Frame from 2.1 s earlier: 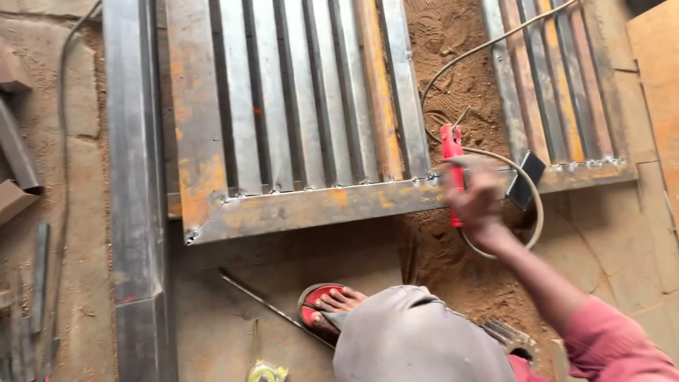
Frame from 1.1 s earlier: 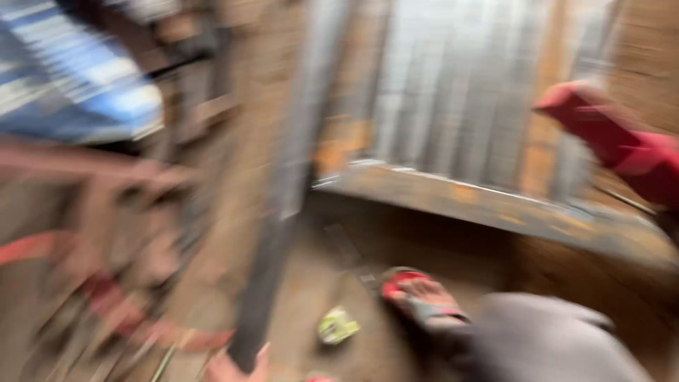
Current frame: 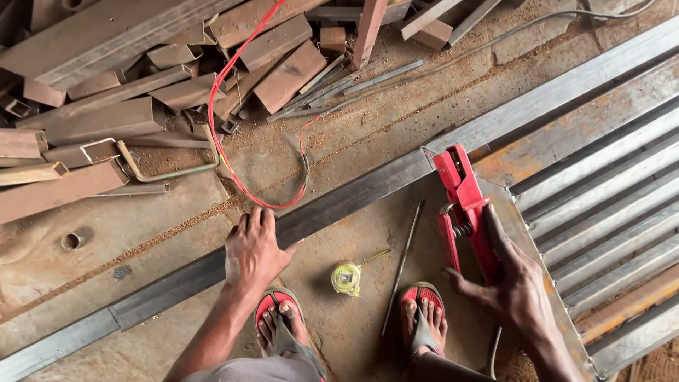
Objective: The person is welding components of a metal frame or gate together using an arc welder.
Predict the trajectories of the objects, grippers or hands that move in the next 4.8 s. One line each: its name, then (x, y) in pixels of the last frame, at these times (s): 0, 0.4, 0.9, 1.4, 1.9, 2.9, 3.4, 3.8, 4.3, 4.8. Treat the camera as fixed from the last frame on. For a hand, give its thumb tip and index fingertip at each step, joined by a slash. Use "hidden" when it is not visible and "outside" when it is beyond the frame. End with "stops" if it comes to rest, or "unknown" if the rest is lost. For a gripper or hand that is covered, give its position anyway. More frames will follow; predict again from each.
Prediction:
red welding electrode holder: (469, 212) (469, 210) (468, 215) (466, 213) (470, 216) (431, 244) (429, 246) (427, 246) (426, 248) (438, 242)
right hand: (451, 278)/(493, 207) (454, 276)/(493, 208) (452, 277)/(493, 212) (451, 278)/(491, 214) (453, 279)/(489, 216) (412, 274)/(437, 239) (411, 273)/(436, 238) (411, 273)/(435, 241) (409, 273)/(431, 243) (414, 268)/(443, 236)

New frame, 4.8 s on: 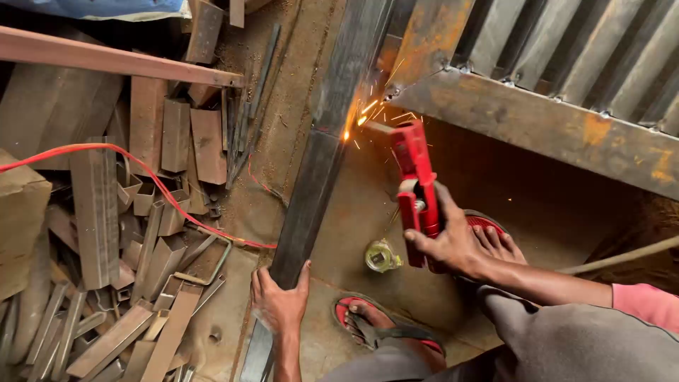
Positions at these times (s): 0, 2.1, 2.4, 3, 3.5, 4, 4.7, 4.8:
red welding electrode holder: (419, 193) hidden outside (501, 6) (508, 8) outside (439, 152) (435, 161)
left hand: (306, 265)/(271, 269) (341, 264)/(318, 256) (344, 269)/(316, 253) (341, 272)/(314, 248) (334, 272)/(308, 248) (331, 270)/(299, 250) (314, 252)/(280, 247) (313, 249)/(279, 246)

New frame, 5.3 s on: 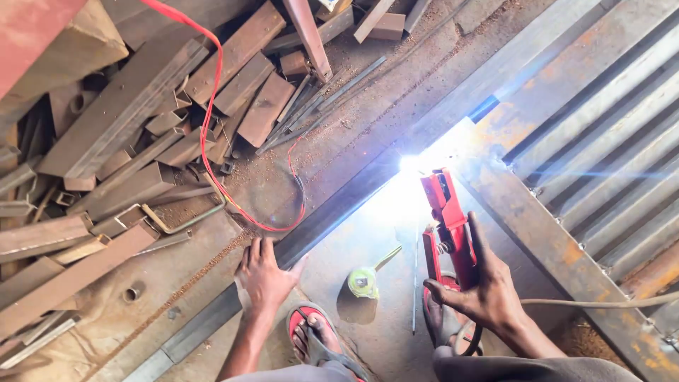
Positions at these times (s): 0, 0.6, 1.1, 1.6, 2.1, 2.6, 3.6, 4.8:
red welding electrode holder: (450, 228) (444, 230) (449, 226) (442, 226) (447, 229) (441, 224) (444, 221) (460, 216)
right hand: (433, 287)/(478, 211) (428, 287)/(473, 216) (431, 286)/(477, 212) (427, 284)/(468, 210) (427, 282)/(474, 210) (426, 281)/(465, 209) (429, 277)/(467, 209) (436, 273)/(487, 206)

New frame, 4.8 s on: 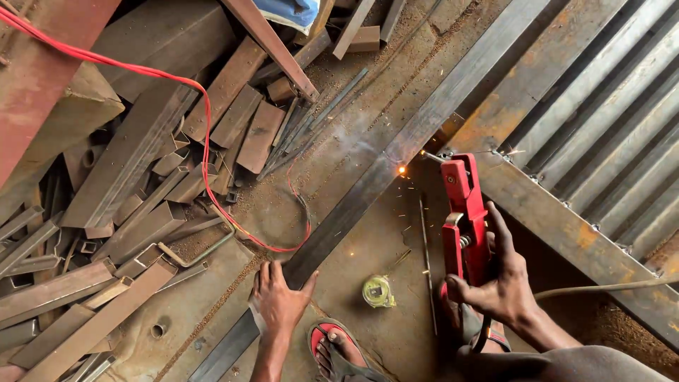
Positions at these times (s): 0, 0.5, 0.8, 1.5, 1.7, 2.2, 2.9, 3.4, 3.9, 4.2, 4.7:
red welding electrode holder: (467, 218) (450, 224) (449, 224) (466, 213) (455, 208) (439, 200) (451, 200) (451, 202) (451, 204) (457, 198) (449, 203)
right hand: (450, 278)/(493, 205) (443, 281)/(475, 208) (443, 281)/(474, 207) (453, 277)/(492, 200) (449, 271)/(481, 193) (433, 265)/(464, 179) (441, 264)/(482, 183) (444, 261)/(478, 182) (441, 263)/(477, 181) (450, 259)/(487, 180) (442, 264)/(476, 183)

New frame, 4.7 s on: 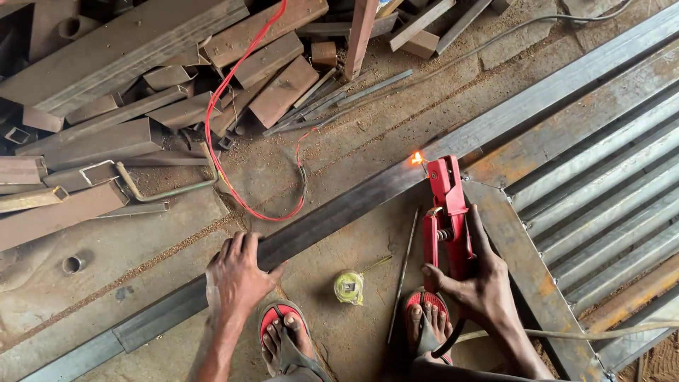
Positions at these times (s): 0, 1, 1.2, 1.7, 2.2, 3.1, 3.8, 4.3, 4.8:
red welding electrode holder: (449, 215) (451, 217) (450, 217) (451, 219) (452, 219) (453, 220) (459, 220) (453, 221) (462, 220)
right hand: (427, 270)/(478, 204) (428, 271)/(480, 207) (428, 271)/(480, 208) (429, 270)/(486, 203) (431, 270)/(482, 207) (432, 272)/(483, 209) (439, 272)/(488, 210) (433, 275)/(484, 210) (442, 274)/(493, 211)

